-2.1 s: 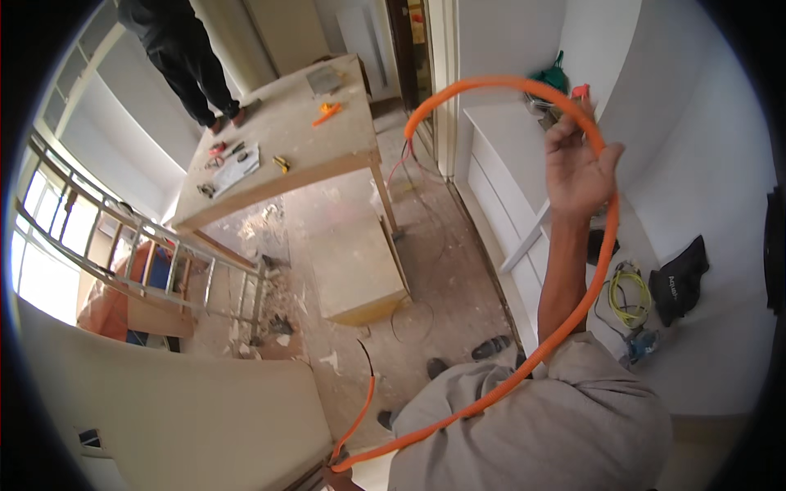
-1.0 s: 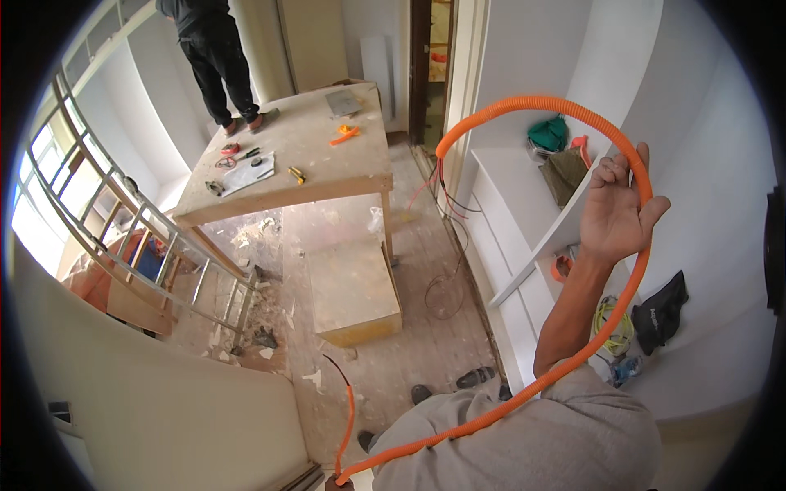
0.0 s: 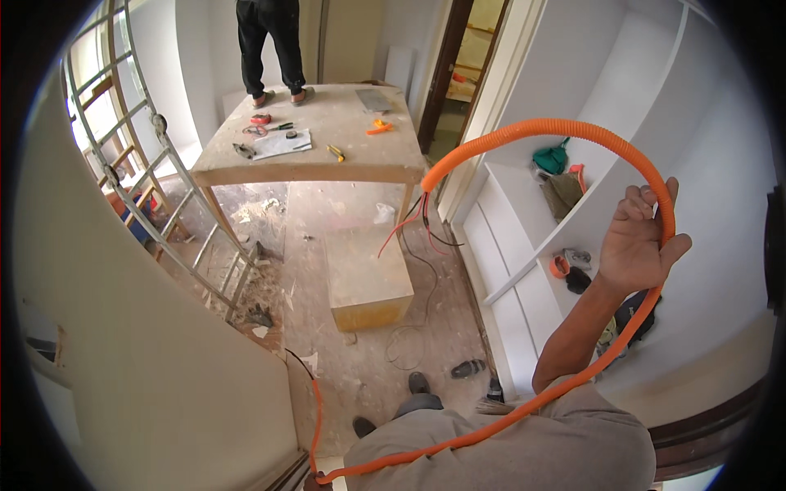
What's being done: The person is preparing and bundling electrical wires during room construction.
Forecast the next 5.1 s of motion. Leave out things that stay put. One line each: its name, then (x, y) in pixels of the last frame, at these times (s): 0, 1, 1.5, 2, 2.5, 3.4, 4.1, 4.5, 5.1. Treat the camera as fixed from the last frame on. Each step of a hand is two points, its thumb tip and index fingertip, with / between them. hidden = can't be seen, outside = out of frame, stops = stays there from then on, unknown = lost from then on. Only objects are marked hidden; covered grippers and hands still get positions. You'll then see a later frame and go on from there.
orange corrugated conduit: (540, 401) (509, 408) (521, 409) (529, 415) (499, 444) (511, 435) (514, 428) stops
bundle of red and black wires: (420, 218) (352, 235) (377, 226) (389, 229) (392, 221) (391, 228) (389, 233) (381, 234) (377, 234)
left hand: (323, 473)/(323, 473) (317, 471)/(316, 471) (311, 456)/(313, 457) (320, 465)/(321, 467) (311, 470)/(316, 469) (313, 470)/(317, 470) stops
right hand: (694, 244)/(666, 175) (700, 236)/(664, 145) (718, 256)/(692, 160) (720, 263)/(700, 171) (748, 283)/(748, 198) (720, 279)/(721, 195) (726, 271)/(710, 177) (724, 265)/(704, 169) (722, 263)/(707, 172)

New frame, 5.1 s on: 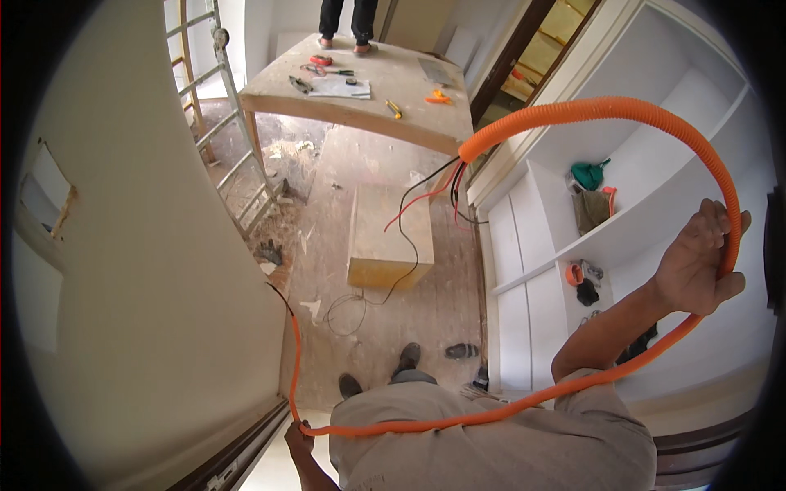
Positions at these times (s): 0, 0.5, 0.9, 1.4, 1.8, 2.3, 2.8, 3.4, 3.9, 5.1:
orange corrugated conduit: (534, 399) (536, 404) (536, 404) (535, 403) (535, 404) (537, 408) (530, 415) (527, 418) (394, 414) (353, 369)
bundle of red and black wires: (450, 184) (465, 190) (470, 190) (456, 190) (449, 189) (457, 202) (479, 194) (501, 164) (413, 295) (357, 280)
left hand: (301, 417)/(302, 417) (297, 418)/(301, 417) (297, 415)/(298, 415) (296, 411)/(298, 411) (295, 413)/(298, 413) (304, 413)/(306, 412) (331, 411)/(334, 407) (292, 409)/(295, 408) (238, 321)/(250, 318) (312, 321)/(334, 315)
right hand: (736, 274)/(735, 206) (738, 286)/(741, 219) (739, 289)/(739, 218) (741, 290)/(741, 219) (739, 288)/(741, 220) (739, 297)/(743, 229) (731, 303)/(741, 241) (738, 269)/(725, 215) (512, 291)/(511, 291) (354, 400)/(352, 404)

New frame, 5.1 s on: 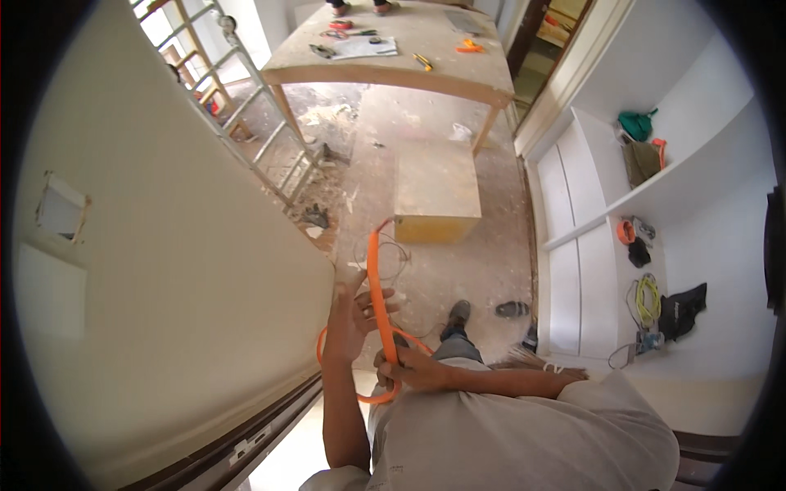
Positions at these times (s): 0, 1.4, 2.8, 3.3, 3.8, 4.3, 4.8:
orange corrugated conduit: (383, 331) (336, 330) (495, 265) (420, 240) (423, 270) (344, 274) (349, 251)
bundle of red and black wires: (387, 239) (404, 309) (394, 277) (399, 261) (376, 290) (356, 316) (426, 309)
left hand: (339, 284)/(366, 276) (407, 337)/(413, 343) (387, 368)/(386, 374) (397, 88)/(419, 105) (423, 345)/(436, 342) (274, 195)/(292, 202) (290, 192)/(304, 199)
right hand: (383, 364)/(382, 368) (394, 275)/(385, 287) (609, 113)/(572, 98) (427, 368)/(434, 364) (413, 160)/(398, 201) (434, 335)/(434, 357) (430, 312)/(443, 328)

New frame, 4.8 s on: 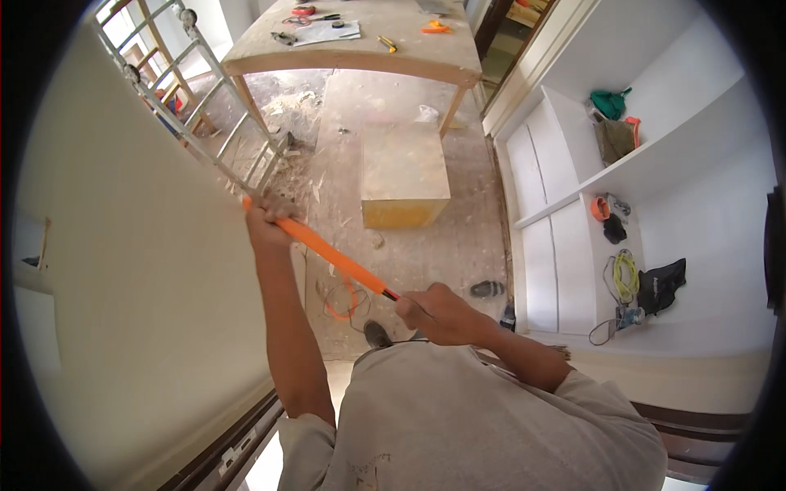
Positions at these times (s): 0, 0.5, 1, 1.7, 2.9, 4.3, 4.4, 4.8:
orange corrugated conduit: (313, 242) (303, 196) (260, 131) (310, 54) (255, 23) outside outside outside
bundle of red and black wires: (395, 298) (488, 327) (462, 273) (326, 84) (428, 243) (375, 194) (375, 197) (426, 223)
left hand: (250, 185)/(264, 192) (202, 112)/(210, 123) (172, 35)/(181, 39) outside unknown
right hand: (399, 301)/(414, 317) (536, 360)/(545, 366) (548, 332)/(549, 334) (356, 175)/(374, 136) (539, 318)/(540, 318) (428, 225)/(431, 229) (433, 237)/(432, 239) (443, 278)/(442, 279)

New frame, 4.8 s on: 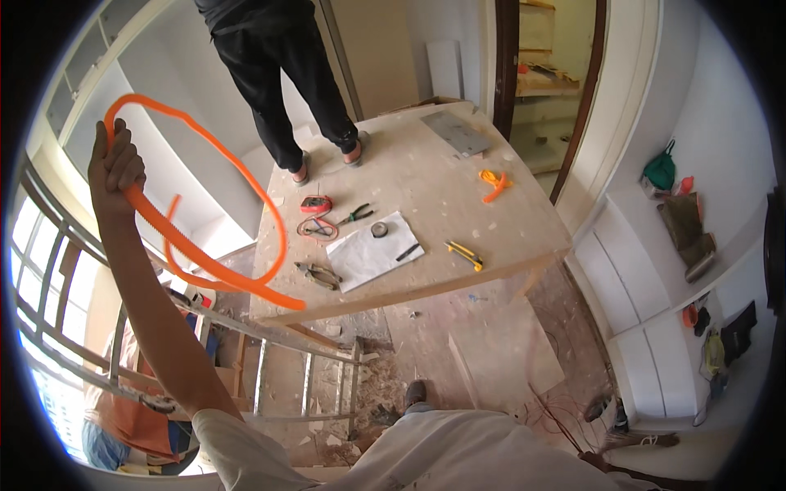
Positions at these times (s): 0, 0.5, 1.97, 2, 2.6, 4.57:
orange corrugated conduit: (215, 141) (225, 200) (319, 267) stops
bundle of red and black wires: (553, 415) (536, 419) (507, 411) (504, 415) (517, 460) (457, 399)
left hand: (103, 120)/(122, 118) (283, 227)/(284, 227) (485, 306)/(502, 325) (482, 309)/(498, 328) (376, 265)/(398, 290) (465, 327)/(465, 345)
right hand: (581, 460)/(579, 459) (541, 439)/(544, 442) (516, 459)/(518, 466) (510, 464)/(513, 471) (553, 486)/(551, 488) outside

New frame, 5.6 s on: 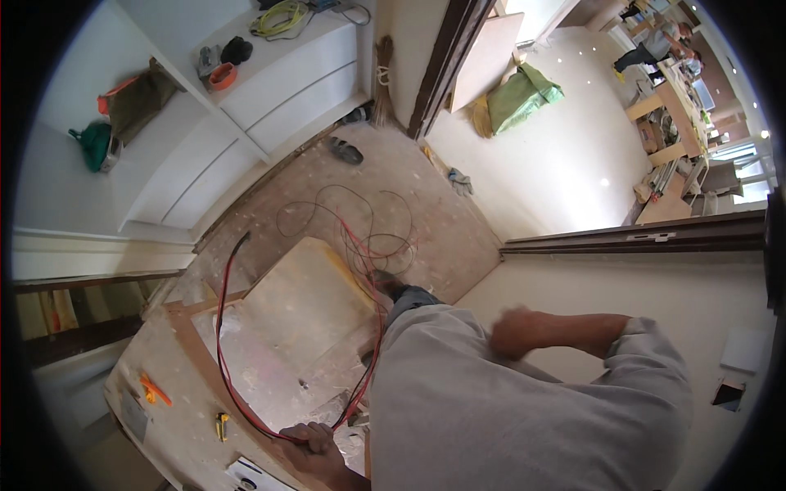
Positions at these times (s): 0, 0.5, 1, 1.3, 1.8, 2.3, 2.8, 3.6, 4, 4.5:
bundle of red and black wires: (350, 405) (350, 384) (348, 378) (346, 374) (348, 375) (346, 381) (351, 373) (334, 337) (336, 339) (323, 331)
left hand: (274, 440)/(305, 436) (272, 413)/(311, 402) (273, 404)/(291, 385) (282, 402)/(297, 388) (291, 392)/(299, 389) (303, 382)/(308, 381) (315, 378)/(316, 378) (314, 350)/(319, 345) (314, 349)/(309, 342) (314, 344)/(311, 337)
right hand: (509, 359)/(508, 351) (526, 354)/(514, 352) (521, 334)/(516, 327) (516, 323)/(512, 317) (517, 321)/(513, 314) (523, 312)/(509, 312) (381, 281)/(373, 269) (318, 315)/(315, 319) (314, 317)/(309, 318) (304, 311)/(301, 316)

